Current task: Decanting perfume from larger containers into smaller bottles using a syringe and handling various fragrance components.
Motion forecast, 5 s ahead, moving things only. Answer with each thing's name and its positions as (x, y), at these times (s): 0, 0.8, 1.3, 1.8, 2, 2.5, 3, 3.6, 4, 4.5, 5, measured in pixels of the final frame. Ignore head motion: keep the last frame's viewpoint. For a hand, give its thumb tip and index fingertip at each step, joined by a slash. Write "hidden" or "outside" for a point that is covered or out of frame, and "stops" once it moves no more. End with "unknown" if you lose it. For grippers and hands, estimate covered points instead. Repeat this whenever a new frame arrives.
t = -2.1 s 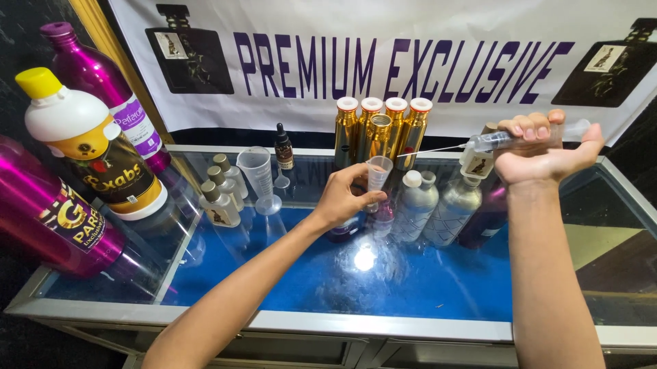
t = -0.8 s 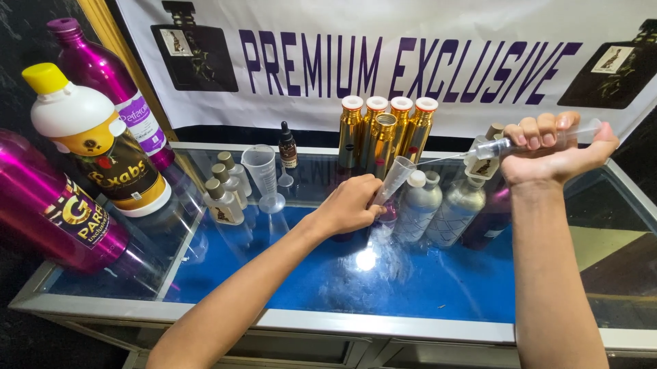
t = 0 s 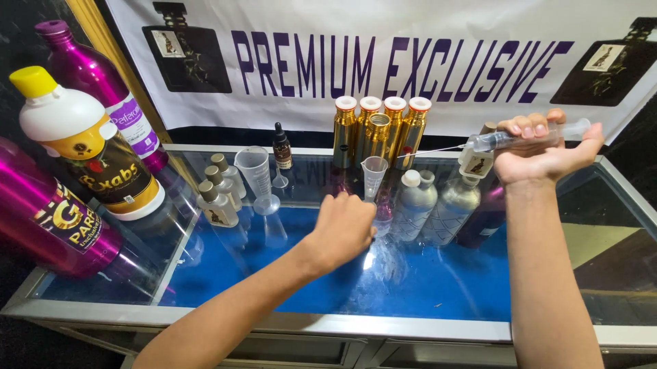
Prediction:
small clear measuring cup: (373, 179) (298, 163) stops
gold bottle with pink sticker: (376, 142) (376, 142) (377, 146) (373, 168) (370, 175) (365, 190) (364, 196) (364, 197) stops
left hand: (373, 231)/(360, 228) (317, 206)/(322, 210) (378, 160)/(376, 119) (388, 172)/(370, 128) (394, 178)/(381, 150) (389, 174)/(391, 175) (387, 171)/(384, 187) (386, 173)/(383, 188) (389, 175)/(385, 191) stops
right hand: (594, 124)/(552, 120) (589, 124)/(545, 117) (579, 121)/(553, 105) (598, 133)/(564, 101) (592, 137)/(560, 134) (615, 116)/(553, 113) (598, 121)/(561, 125) (585, 109)/(555, 119) (598, 112)/(543, 83) (560, 121)/(552, 123) (579, 118)/(554, 119)

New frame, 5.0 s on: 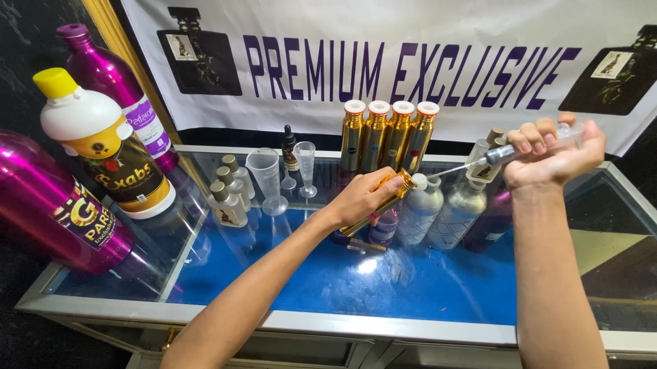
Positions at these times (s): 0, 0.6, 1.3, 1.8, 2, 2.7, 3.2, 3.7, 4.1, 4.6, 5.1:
clear syringe with needle: (528, 147) (529, 137) (501, 182) (482, 212) stops
gold bottle with pink sticker: (377, 203) (368, 193) (368, 193) (366, 194) (367, 193) (371, 201) (370, 203) (366, 204) (364, 205) (366, 207) (361, 205)
white bottle stopper: (419, 181) (419, 181) (419, 181) (414, 183) (410, 152) (403, 168) (402, 173) (397, 172) (397, 173) (397, 174) (388, 170)
left hand: (402, 182)/(397, 196) (384, 164)/(380, 183) (385, 164)/(385, 182) (384, 162)/(385, 181) (381, 162)/(384, 181) (395, 176)/(393, 189) (394, 177)/(393, 190) (389, 174)/(389, 194) (385, 173)/(388, 193) (390, 178)/(390, 197) (390, 200)/(388, 195)
right hand: (588, 125)/(562, 125) (547, 94)/(539, 96) (442, 193)/(451, 177) (408, 189)/(406, 166) (405, 152)/(401, 136) (404, 181)/(395, 154) (404, 185)/(394, 160) (401, 185)/(389, 159) (397, 188)/(385, 163) (398, 171)/(389, 159) (385, 170)/(380, 165)

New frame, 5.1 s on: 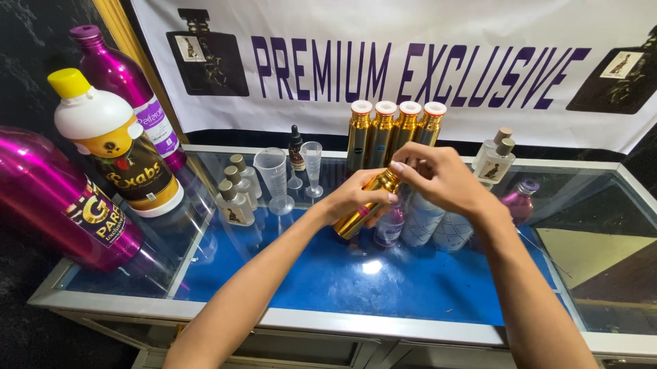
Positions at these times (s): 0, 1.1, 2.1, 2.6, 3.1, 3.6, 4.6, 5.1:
gold bottle with pink sticker: (368, 204) (378, 196) (372, 174) (342, 156) (341, 151) (335, 137) stops
white bottle stopper: (396, 169) hidden (375, 145) (344, 125) (341, 123) (335, 109) stops
left hand: (397, 199)/(395, 194) (406, 207)/(399, 190) (387, 178)/(355, 168) (423, 218)/(411, 220) (420, 210)/(409, 213) (422, 214)/(411, 215) (426, 218)/(415, 217) (429, 220)/(413, 221)
right hand: (392, 170)/(387, 164) (395, 160)/(418, 187) (370, 199)/(380, 184) (340, 186)/(354, 176) (327, 191)/(331, 184) (324, 192)/(324, 169) (323, 189)/(325, 163) (324, 205)/(326, 193)

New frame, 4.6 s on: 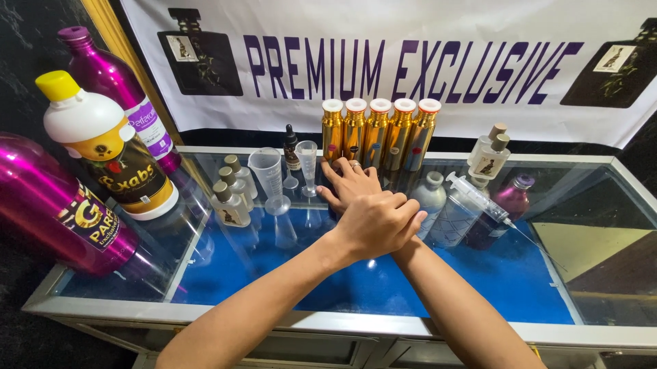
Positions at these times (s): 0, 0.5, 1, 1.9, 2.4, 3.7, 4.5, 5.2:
small clear measuring cup: (308, 166) (308, 166) (332, 160) (400, 156) (400, 156) (399, 155) (413, 137) (412, 138)
large clear measuring cup: (271, 180) (271, 180) (271, 180) (271, 180) (296, 172) (346, 152) (371, 167) (375, 169)
left hand: (422, 214)/(411, 214) (425, 217)/(409, 218) (377, 191)/(367, 183) (417, 208)/(397, 213) (413, 203)/(396, 209) (359, 160)/(337, 126) (387, 176)/(378, 147) (390, 185)/(382, 150)
right hand: (319, 187)/(321, 162) (320, 204)/(322, 192) (306, 218)/(304, 202) (288, 236)/(280, 213) (294, 237)/(286, 214) (389, 146)/(406, 141) (406, 134)/(408, 118) (394, 146)/(398, 125)

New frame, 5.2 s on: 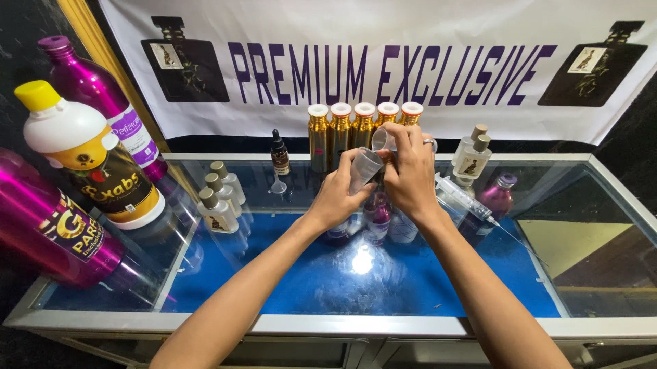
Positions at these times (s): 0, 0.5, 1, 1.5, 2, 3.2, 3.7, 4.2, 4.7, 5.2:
right hand: (379, 148)/(382, 128) (381, 150)/(381, 128) (381, 150)/(379, 129) (381, 151)/(380, 130) (380, 149)/(378, 129) (381, 150)/(379, 130) (380, 151)/(379, 132) (380, 150)/(378, 132) (377, 151)/(375, 132) (388, 153)/(369, 136)

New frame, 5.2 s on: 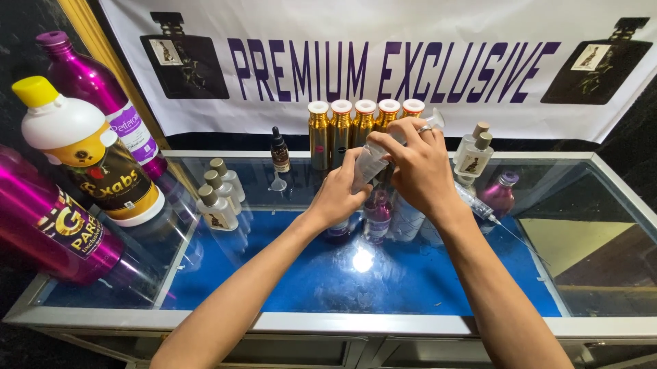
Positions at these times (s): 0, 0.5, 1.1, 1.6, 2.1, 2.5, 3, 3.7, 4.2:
small clear measuring cup: (398, 138) (398, 139) (398, 139) (396, 156) (394, 154) (396, 153) (396, 153) (396, 152) (301, 161)
large clear measuring cup: (364, 169) (365, 170) (363, 168) (349, 164) (349, 163) (349, 165) (285, 176) (255, 183) (255, 183)
left hand: (373, 188)/(371, 155) (373, 188)/(371, 155) (376, 181)/(368, 157) (366, 171)/(351, 142) (357, 197)/(343, 186) (341, 191)/(330, 196) (380, 185)/(370, 192) (371, 177)/(360, 187) (378, 180)/(367, 187)
right hand: (389, 151)/(370, 134) (395, 155)/(372, 138) (393, 151)/(389, 125) (390, 165)/(403, 145) (390, 181)/(397, 180) (355, 194)/(366, 197) (340, 212)/(355, 207) (369, 180)/(382, 180) (331, 194)/(334, 190)

